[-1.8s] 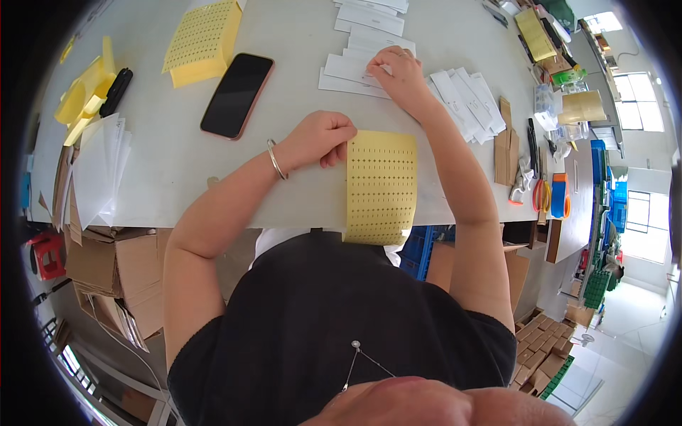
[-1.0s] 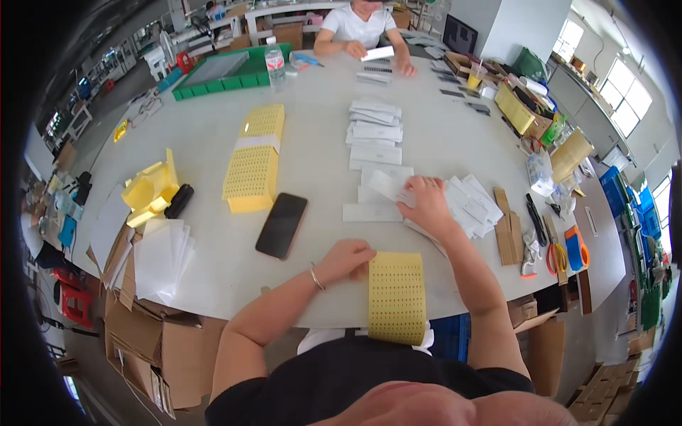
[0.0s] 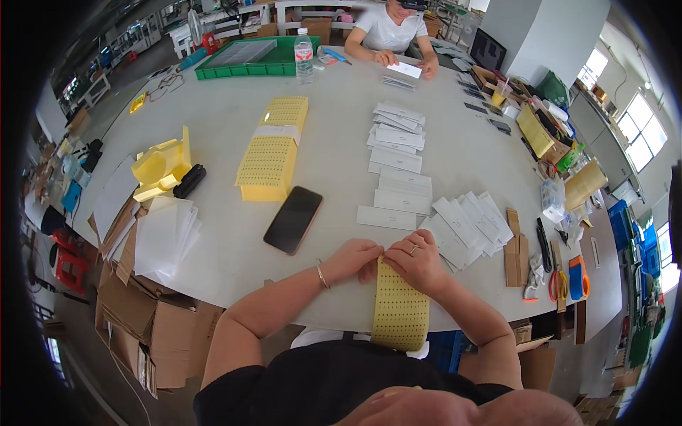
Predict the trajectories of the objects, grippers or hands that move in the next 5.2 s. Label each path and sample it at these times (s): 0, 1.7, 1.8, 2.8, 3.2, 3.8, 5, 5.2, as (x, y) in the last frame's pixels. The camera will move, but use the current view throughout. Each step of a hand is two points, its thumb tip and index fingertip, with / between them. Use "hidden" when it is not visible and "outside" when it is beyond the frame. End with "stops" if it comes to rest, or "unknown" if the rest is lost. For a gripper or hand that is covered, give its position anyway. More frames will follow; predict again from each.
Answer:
yellow sticker sheet: (401, 305) (400, 294) (396, 294) (344, 198) (340, 206) stops
small white-backed solar panel: (386, 218) (386, 218) (386, 218) (386, 218) (386, 218) (386, 218) (429, 189) (441, 204)
left hand: (381, 248)/(379, 262) (380, 246)/(378, 254) (379, 245)/(377, 252) (373, 235)/(379, 245) (373, 238)/(378, 250) (372, 235)/(377, 248) stops
right hand: (390, 260)/(391, 256) (427, 246)/(426, 239) (425, 250)/(423, 245) (385, 243)/(385, 235) (389, 243)/(388, 239) (411, 187)/(413, 188) (437, 195)/(425, 182) (456, 208)/(432, 194)

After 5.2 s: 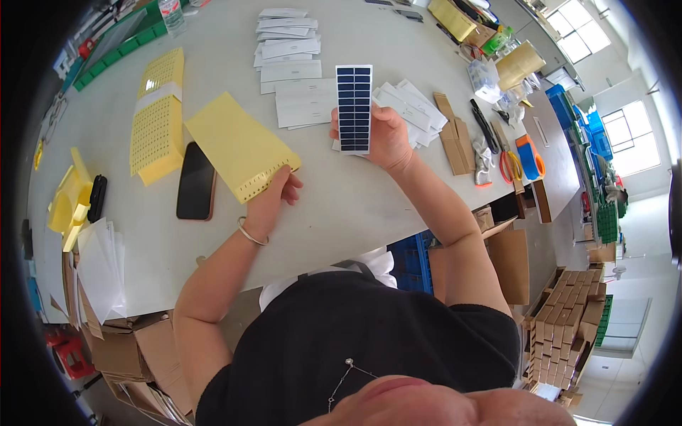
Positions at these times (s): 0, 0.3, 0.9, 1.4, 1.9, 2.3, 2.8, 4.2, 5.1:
yellow sticker sheet: (241, 147) (241, 148) (240, 157) (241, 163) (243, 169) (262, 179) (266, 183) (257, 181) (236, 159)
black utility knife: (484, 126) (484, 126) (484, 126) (485, 122) (431, 124) (370, 176) (375, 171) (368, 175) (482, 138)
small white-backed solar panel: (354, 109) (353, 125) (295, 172) (299, 166) (301, 170) (320, 169) (324, 170) (316, 171) (300, 169)
left hand: (284, 167)/(295, 176) (287, 167)/(295, 180) (284, 172)/(287, 190) (294, 173)/(291, 174) (298, 175)/(294, 172) (313, 182)/(312, 175) (314, 186)/(315, 180) (308, 183)/(309, 179) (289, 166)/(294, 180)
right hand: (376, 108)/(342, 100) (374, 122)/(342, 119) (382, 139)/(377, 129) (483, 138)/(490, 136) (440, 134)/(429, 121) (392, 196)/(379, 173) (405, 190)/(386, 165) (402, 184)/(382, 170) (482, 142)/(487, 130)

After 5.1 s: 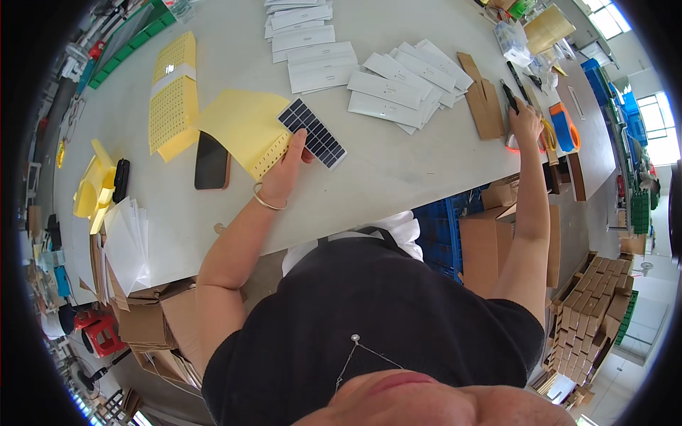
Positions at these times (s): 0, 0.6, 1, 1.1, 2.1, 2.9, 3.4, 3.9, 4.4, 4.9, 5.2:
yellow sticker sheet: (248, 128) (260, 123) (248, 114) (252, 110) (255, 103) (255, 103) (256, 103) (256, 101) (256, 98) (246, 102) (246, 100)
small white-backed solar panel: (312, 133) (336, 130) (381, 81) (378, 82) hidden hidden hidden hidden hidden hidden hidden
small white-backed solar panel: (322, 79) (322, 79) (322, 79) (322, 79) (322, 79) (322, 79) (322, 79) (322, 77) (319, 73) (357, 93) (365, 97)
left hand: (302, 131)/(308, 145) (307, 135)/(315, 145) (287, 119)/(302, 126) (289, 121)/(304, 127) (295, 117)/(309, 128) (293, 115)/(309, 127) (294, 116)/(310, 127) (292, 115)/(308, 127) (280, 119)/(303, 127) (279, 115)/(290, 119) (277, 115)/(290, 120)
right hand: (513, 108)/(518, 94) (355, 131)/(354, 122) (383, 104)/(383, 98) (354, 122)/(354, 113) (334, 82)/(332, 79) (338, 64)/(340, 64) (343, 86)/(341, 71) (365, 76)/(359, 58) (345, 84)/(336, 69) (386, 96)/(377, 84) (338, 78)/(339, 52)

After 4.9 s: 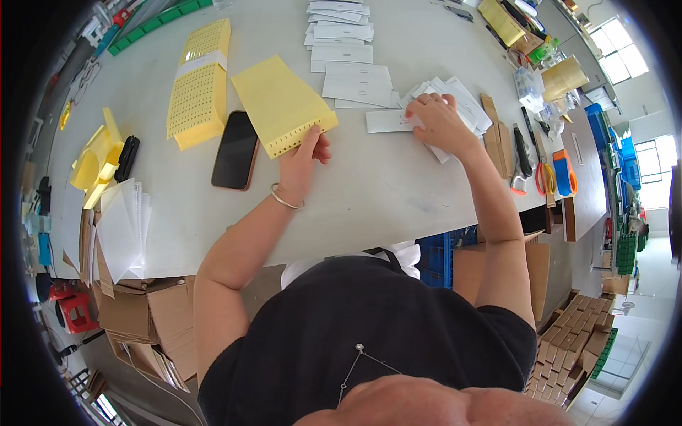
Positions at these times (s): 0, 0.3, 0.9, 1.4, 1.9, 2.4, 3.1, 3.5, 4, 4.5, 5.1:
yellow sticker sheet: (281, 105) (281, 103) (278, 106) (285, 109) (272, 101) (273, 103) (281, 105) (267, 102) (266, 102) (273, 99) (278, 100)
small white-backed solar panel: hidden hidden hidden hidden hidden hidden hidden (337, 122) (336, 124) (393, 109) (406, 115)
small white-backed solar panel: (361, 103) (361, 103) (343, 139) (335, 144) (335, 144) (333, 140) (328, 142) stops
small white-backed solar panel: (356, 77) (359, 76) (339, 107) (321, 113) stops
left hand: (313, 126)/(321, 132) (311, 126)/(321, 133) (307, 124)/(320, 135) (318, 128)/(325, 138) (297, 118)/(310, 127) (297, 118)/(313, 127) (313, 123)/(325, 137) (289, 115)/(311, 125) (286, 114)/(310, 126) (293, 114)/(317, 128) (305, 119)/(324, 135)
right hand: (413, 126)/(406, 112) (369, 99)/(373, 74) (340, 133)/(339, 122) (341, 126)/(341, 125) (334, 134)/(335, 134) (363, 137)/(355, 120) (328, 134)/(328, 130) (344, 118)/(346, 117) (340, 131)/(335, 125) (406, 117)/(401, 101) (324, 126)/(324, 127)

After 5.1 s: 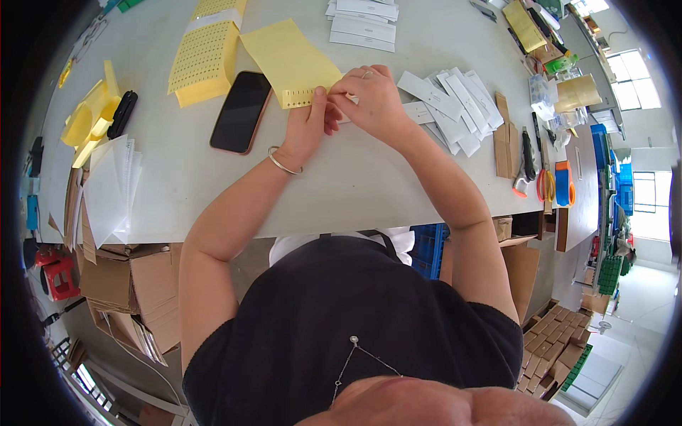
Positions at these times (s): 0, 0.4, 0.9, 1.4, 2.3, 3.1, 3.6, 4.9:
yellow sticker sheet: (293, 64) (289, 62) (289, 62) (300, 59) (281, 59) (287, 59) (295, 59) (305, 56)
left hand: (319, 87)/(335, 106) (310, 80)/(333, 106) (311, 80)/(333, 106) (309, 81)/(333, 100) (295, 77)/(315, 89) (307, 78)/(326, 98) (326, 88)/(332, 105) (307, 80)/(322, 93)
right hand: (338, 98)/(339, 98) (369, 99)/(370, 98) (367, 113)/(366, 105) (341, 100)/(339, 97) (349, 74)/(352, 74) (366, 116)/(361, 106) (340, 91)/(343, 91) (358, 67)/(357, 53)

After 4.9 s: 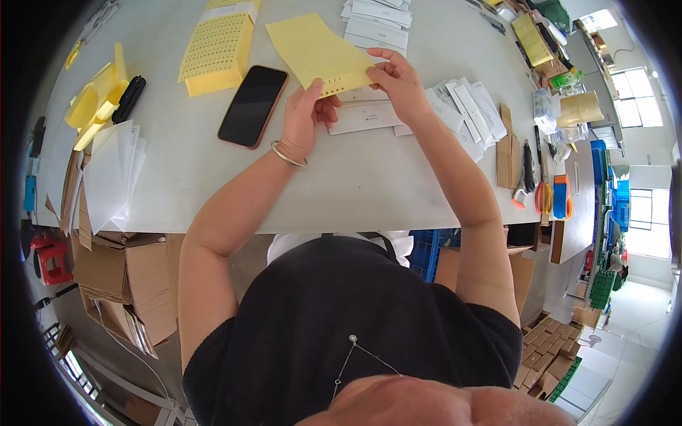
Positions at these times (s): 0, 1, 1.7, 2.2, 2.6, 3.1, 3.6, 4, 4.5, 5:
yellow sticker sheet: (319, 55) (327, 23) (304, 10) (302, 12) (288, 23) (330, 32) (314, 20) stops
small white-backed solar panel: (374, 44) (374, 44) (373, 54) (377, 48) (361, 113) stops
small white-backed solar panel: hidden hidden (380, 11) (380, 11) (380, 11) (380, 11) (380, 11) (373, 37) (364, 63) (356, 71)
left hand: (319, 79)/(333, 94) (340, 47)/(336, 59) (323, 36)/(329, 45) (312, 40)/(318, 51) (296, 57)/(295, 70) (348, 61)/(348, 72) (331, 47)/(331, 60) (331, 46)/(331, 60) (337, 47)/(336, 62) (340, 51)/(339, 65)
right hand: (370, 71)/(369, 57) (395, 47)/(396, 44) (382, 45)/(382, 38) (391, 63)/(391, 50) (372, 105)/(369, 93) (365, 76)/(366, 71) (394, 40)/(397, 41) (384, 55)/(385, 54) (376, 67)/(372, 57) (354, 59)/(354, 54)

